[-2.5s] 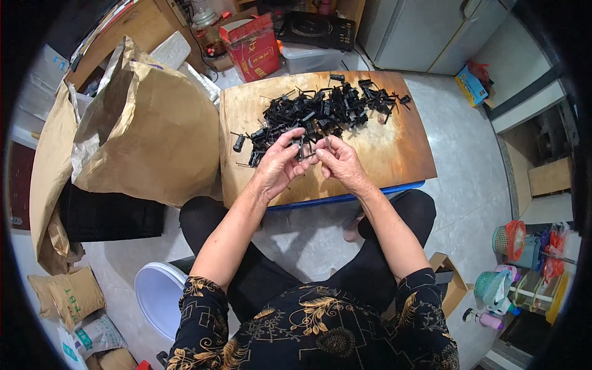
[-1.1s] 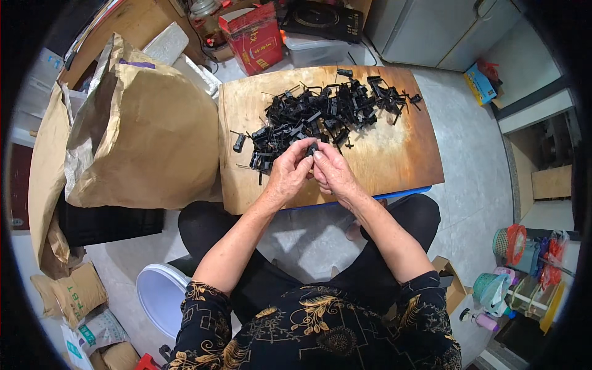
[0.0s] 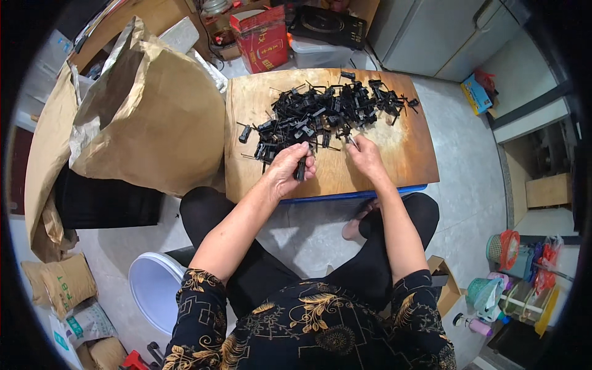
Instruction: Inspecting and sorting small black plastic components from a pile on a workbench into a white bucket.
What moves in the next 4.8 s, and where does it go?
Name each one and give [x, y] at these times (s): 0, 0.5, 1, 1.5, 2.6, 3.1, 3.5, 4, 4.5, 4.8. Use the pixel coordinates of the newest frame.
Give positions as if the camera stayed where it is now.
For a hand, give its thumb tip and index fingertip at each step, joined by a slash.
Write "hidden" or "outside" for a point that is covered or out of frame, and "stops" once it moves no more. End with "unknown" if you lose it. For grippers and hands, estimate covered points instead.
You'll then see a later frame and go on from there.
small black plastic component: [301, 169] [297, 172] hidden hidden [301, 178] hidden hidden hidden [288, 167] [295, 176]
small black plastic component: [345, 132] [314, 144] [313, 146] [312, 150] [321, 159] [321, 152] [321, 145] [313, 149] [292, 152] [297, 161]
left hand: [309, 145]/[309, 152] [314, 144]/[317, 138] [322, 154]/[317, 139] [318, 158]/[314, 143] [321, 154]/[330, 145] [321, 158]/[327, 143] [319, 154]/[321, 140] [313, 154]/[317, 139] [296, 135]/[299, 133] [301, 136]/[301, 147]
right hand: [346, 146]/[352, 148] [324, 163]/[321, 156] [329, 146]/[322, 152] [319, 153]/[317, 159] [328, 151]/[323, 148] [326, 149]/[320, 150] [326, 149]/[317, 147] [317, 149]/[311, 145] [333, 130]/[332, 117] [333, 125]/[337, 118]

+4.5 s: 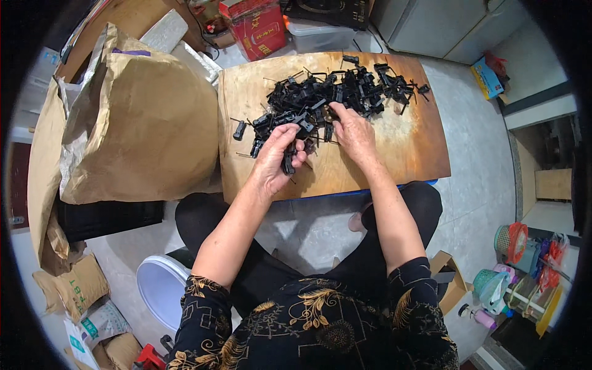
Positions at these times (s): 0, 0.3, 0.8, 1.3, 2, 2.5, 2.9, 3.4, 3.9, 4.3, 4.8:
small black plastic component: [287, 166] [295, 176] hidden hidden [299, 184] [300, 183] [302, 181] hidden hidden hidden [294, 175]
small black plastic component: [290, 150] [297, 160] hidden hidden hidden hidden hidden hidden hidden hidden hidden
small black plastic component: [328, 132] [328, 132] [333, 146] [328, 150] [323, 140] [318, 137] [317, 134] [306, 143] [314, 141] [309, 141] [308, 141]
left hand: [295, 131]/[298, 128] [301, 132]/[300, 143] [329, 165]/[326, 129] [331, 158]/[329, 141] [326, 152]/[325, 135] [319, 148]/[321, 131] [319, 146]/[320, 128] [312, 146]/[313, 130] [318, 149]/[319, 133] [310, 146]/[315, 130] [307, 136]/[304, 120]
right hand: [336, 122]/[335, 107] [336, 117]/[341, 108] [338, 130]/[338, 136] [331, 138]/[330, 143] [335, 135]/[325, 139] [324, 141]/[318, 134] [322, 138]/[316, 131] [314, 139]/[308, 131] [319, 142]/[314, 132] [316, 140]/[308, 135] [326, 142]/[324, 141]

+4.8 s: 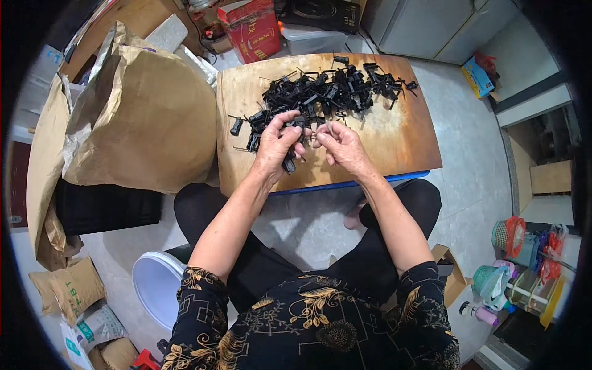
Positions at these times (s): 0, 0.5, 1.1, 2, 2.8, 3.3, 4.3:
small black plastic component: [301, 132] [315, 139] [307, 137] [214, 150] hidden hidden hidden
small black plastic component: hidden hidden hidden hidden [324, 120] [307, 127] [302, 138]
left hand: [300, 128]/[297, 114] [315, 148]/[318, 129] [315, 144]/[312, 132] [223, 155]/[218, 143] [257, 169]/[253, 142] [312, 137]/[311, 124] [311, 146]/[307, 135]
right hand: [319, 133]/[316, 133] [319, 135]/[320, 136] [317, 139]/[316, 149] [318, 127]/[324, 129] [334, 135]/[335, 132] [321, 147]/[316, 143] [312, 139]/[311, 144]

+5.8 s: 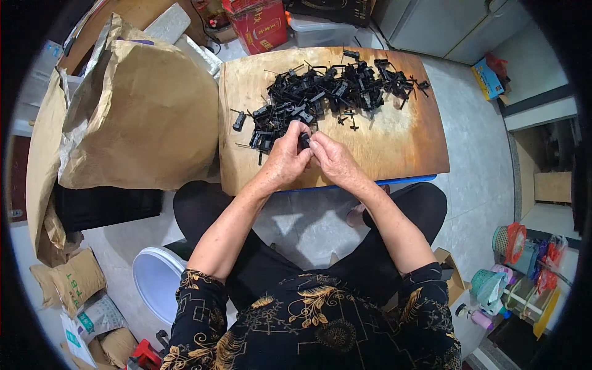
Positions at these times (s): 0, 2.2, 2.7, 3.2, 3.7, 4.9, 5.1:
small black plastic component: [303, 141] [312, 142] [311, 132] [312, 130] [310, 128] [301, 145] [296, 151]
left hand: [311, 149]/[307, 137] [314, 150]/[318, 133] [308, 139]/[312, 125] [309, 139]/[312, 124] [307, 137]/[311, 121] [302, 128]/[305, 126] [298, 129]/[299, 133]
right hand: [311, 143]/[311, 147] [318, 143]/[315, 142] [327, 130]/[313, 130] [318, 137]/[307, 131] [315, 135]/[306, 130] [345, 109]/[352, 102] [349, 102]/[353, 102]

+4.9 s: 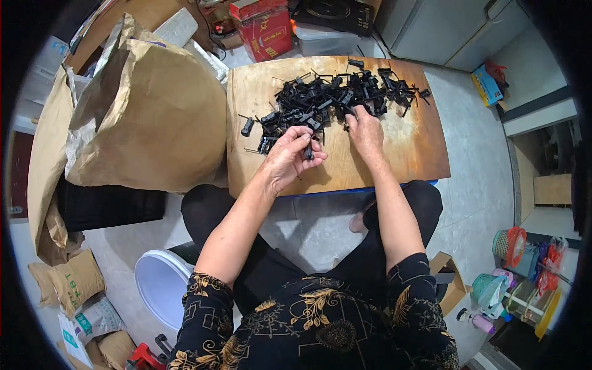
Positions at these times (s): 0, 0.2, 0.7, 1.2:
small black plastic component: [308, 151] [303, 157] [303, 166] [307, 169]
left hand: [309, 135]/[312, 132] [305, 136]/[306, 139] [316, 141]/[315, 143] [320, 144]/[321, 141]
right hand: [349, 117]/[356, 110] [354, 111]/[357, 110] [359, 132]/[359, 126] [360, 130]/[363, 129]

